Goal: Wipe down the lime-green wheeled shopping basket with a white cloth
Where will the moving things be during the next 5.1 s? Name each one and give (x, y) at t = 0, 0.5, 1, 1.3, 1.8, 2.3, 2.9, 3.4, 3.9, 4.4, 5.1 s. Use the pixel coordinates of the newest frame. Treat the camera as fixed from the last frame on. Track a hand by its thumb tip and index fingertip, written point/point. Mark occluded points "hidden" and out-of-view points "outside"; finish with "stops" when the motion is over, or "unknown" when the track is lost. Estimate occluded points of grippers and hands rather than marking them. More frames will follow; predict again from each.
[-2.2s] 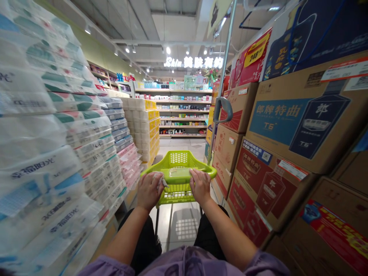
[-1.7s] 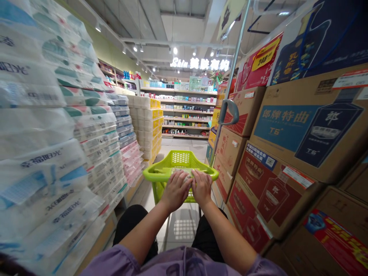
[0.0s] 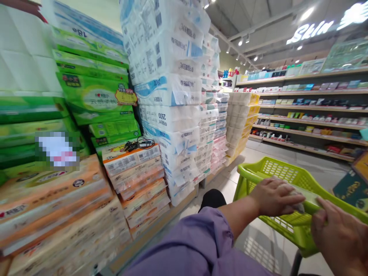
white cloth: (298, 201) (300, 202) (300, 202) (293, 192) (308, 197) (310, 195) (286, 185) (307, 186) (299, 182) (296, 181) (291, 180)
left hand: (297, 208)/(301, 198) (301, 209)/(303, 198) (296, 200)/(297, 191) (290, 189)/(292, 183) (302, 195)/(305, 187) (306, 194)/(308, 185) (285, 172)/(283, 158) (292, 181)/(291, 174) (291, 180)/(290, 175) (292, 181)/(290, 175) (287, 184)/(290, 178)

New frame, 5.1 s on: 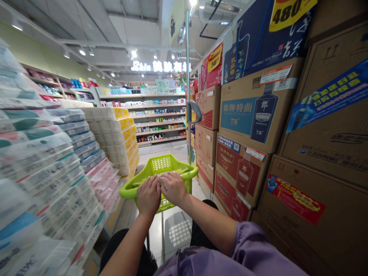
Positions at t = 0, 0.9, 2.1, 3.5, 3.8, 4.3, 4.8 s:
white cloth: (159, 180) (162, 181) (173, 175) (167, 179) (166, 180) (165, 182) (170, 176)
right hand: (161, 185)/(158, 180) (164, 180)/(162, 176) (174, 175)/(171, 172) (168, 180)/(165, 175) (165, 183)/(161, 177) (168, 180)/(164, 176) (172, 176)/(169, 174)

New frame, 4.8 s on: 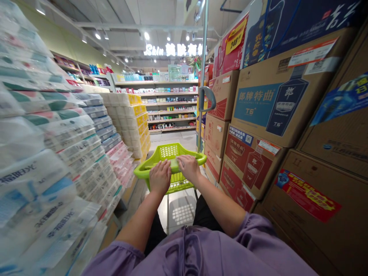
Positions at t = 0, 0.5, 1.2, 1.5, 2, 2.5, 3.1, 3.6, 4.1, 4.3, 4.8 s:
left hand: (170, 169)/(171, 163) (169, 168)/(170, 163) (168, 169)/(169, 163) (169, 168)/(170, 162) (169, 169)/(170, 163) (170, 168)/(171, 162) (170, 168)/(171, 163) (168, 169)/(170, 163) (157, 172)/(156, 167) (159, 169)/(159, 169) (160, 174)/(160, 166)
right hand: (179, 161)/(177, 159) (181, 161)/(178, 158) (173, 168)/(169, 162) (179, 164)/(176, 159) (175, 169)/(171, 162) (180, 166)/(176, 160) (184, 164)/(180, 160) (188, 162)/(188, 164) (190, 162)/(188, 162) (179, 166)/(176, 161) (173, 165)/(170, 162)

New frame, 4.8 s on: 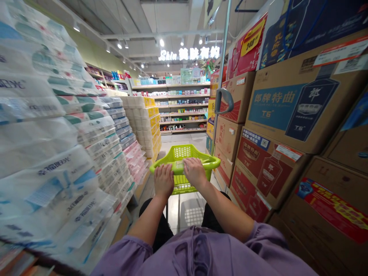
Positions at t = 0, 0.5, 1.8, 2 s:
right hand: (184, 165)/(182, 161) (178, 168)/(175, 162) (179, 172)/(174, 165) (179, 174)/(174, 166)

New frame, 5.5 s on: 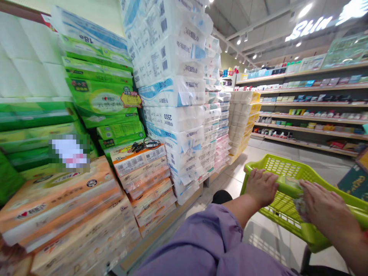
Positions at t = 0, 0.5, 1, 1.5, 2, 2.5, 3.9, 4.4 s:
white cloth: (299, 201) (314, 205) (305, 200) (304, 193) (324, 202) (320, 199) (325, 187) (307, 181)
left hand: (278, 186)/(277, 177) (278, 186)/(277, 177) (277, 184)/(277, 176) (276, 178)/(277, 173) (315, 194)/(313, 184) (315, 200)/(321, 188) (304, 180)/(304, 174) (302, 181)/(304, 175)
right hand: (310, 199)/(297, 188) (320, 195)/(314, 186) (311, 191)/(306, 185) (331, 188)/(324, 184) (334, 191)/(329, 191) (330, 181)/(319, 183) (330, 186)/(328, 185) (312, 183)/(309, 179)

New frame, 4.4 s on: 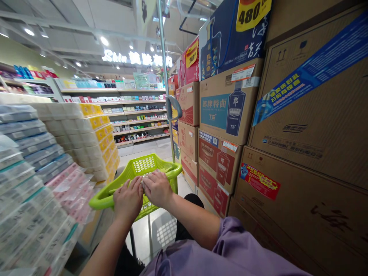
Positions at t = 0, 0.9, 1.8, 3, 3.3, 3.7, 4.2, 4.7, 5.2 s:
white cloth: (143, 183) (153, 178) (144, 179) hidden hidden hidden hidden (145, 185) (142, 180)
left hand: (141, 186)/(143, 178) (142, 186)/(143, 178) (143, 186)/(143, 178) (145, 189)/(144, 180) (145, 190)/(146, 180) (142, 190)/(141, 181) (135, 193)/(136, 184) (145, 190)/(145, 180) (142, 185)/(140, 179)
right hand: (145, 183)/(144, 180) (152, 177)/(153, 176) (147, 179)/(147, 176) (142, 185)/(142, 180) (143, 184)/(143, 180) (142, 186)/(140, 181) (143, 181)/(140, 181) (150, 166)/(151, 163) (163, 174)/(165, 179)

